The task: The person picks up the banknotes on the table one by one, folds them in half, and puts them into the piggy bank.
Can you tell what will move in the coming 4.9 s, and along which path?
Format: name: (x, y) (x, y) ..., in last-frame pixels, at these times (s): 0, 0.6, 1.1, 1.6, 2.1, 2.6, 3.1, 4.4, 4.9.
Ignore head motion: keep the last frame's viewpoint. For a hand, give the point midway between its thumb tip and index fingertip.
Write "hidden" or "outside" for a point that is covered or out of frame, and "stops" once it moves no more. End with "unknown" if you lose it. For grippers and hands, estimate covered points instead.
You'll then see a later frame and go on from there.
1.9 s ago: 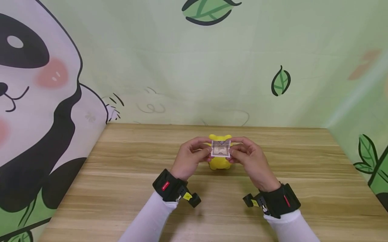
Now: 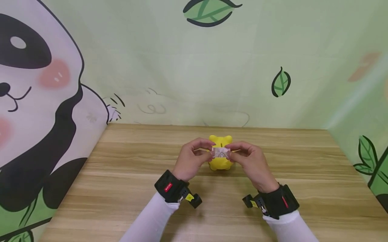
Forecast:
left hand: (210, 147) (214, 148) (213, 149) (215, 150) (216, 153) (216, 151) (214, 148) stops

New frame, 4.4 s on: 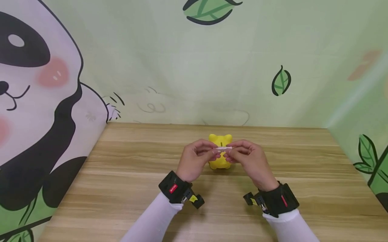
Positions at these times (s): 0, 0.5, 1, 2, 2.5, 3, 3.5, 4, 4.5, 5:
pale purple banknote: (222, 149) (222, 150) (233, 146) (226, 148) (221, 146) hidden hidden hidden hidden hidden
left hand: (213, 147) (213, 147) (218, 153) (219, 156) (218, 159) stops

